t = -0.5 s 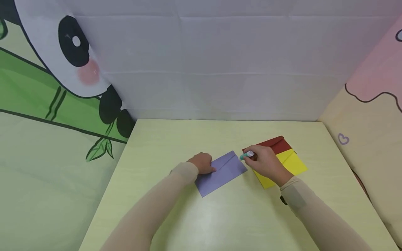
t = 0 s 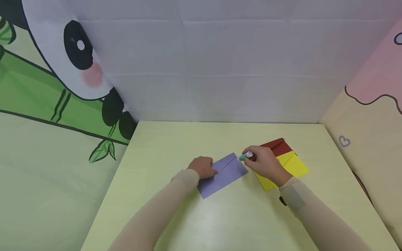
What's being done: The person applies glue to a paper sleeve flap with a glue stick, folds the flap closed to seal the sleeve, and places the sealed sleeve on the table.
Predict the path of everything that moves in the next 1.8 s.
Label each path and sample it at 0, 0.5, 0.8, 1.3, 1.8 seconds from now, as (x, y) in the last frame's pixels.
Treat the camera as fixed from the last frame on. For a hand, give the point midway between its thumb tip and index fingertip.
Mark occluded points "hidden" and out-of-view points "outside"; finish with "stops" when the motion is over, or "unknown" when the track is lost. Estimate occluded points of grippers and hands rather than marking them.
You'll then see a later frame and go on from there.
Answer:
left hand: (208, 170) (209, 168) (212, 164) (215, 163) (210, 167)

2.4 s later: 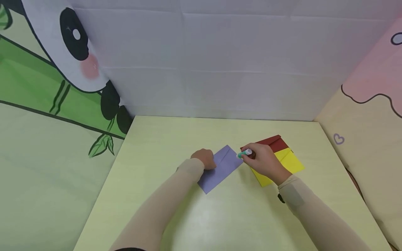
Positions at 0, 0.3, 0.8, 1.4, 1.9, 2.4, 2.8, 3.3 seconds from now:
left hand: (204, 165) (204, 165) (208, 161) (209, 161) (210, 160) (207, 161) (210, 160) (211, 160)

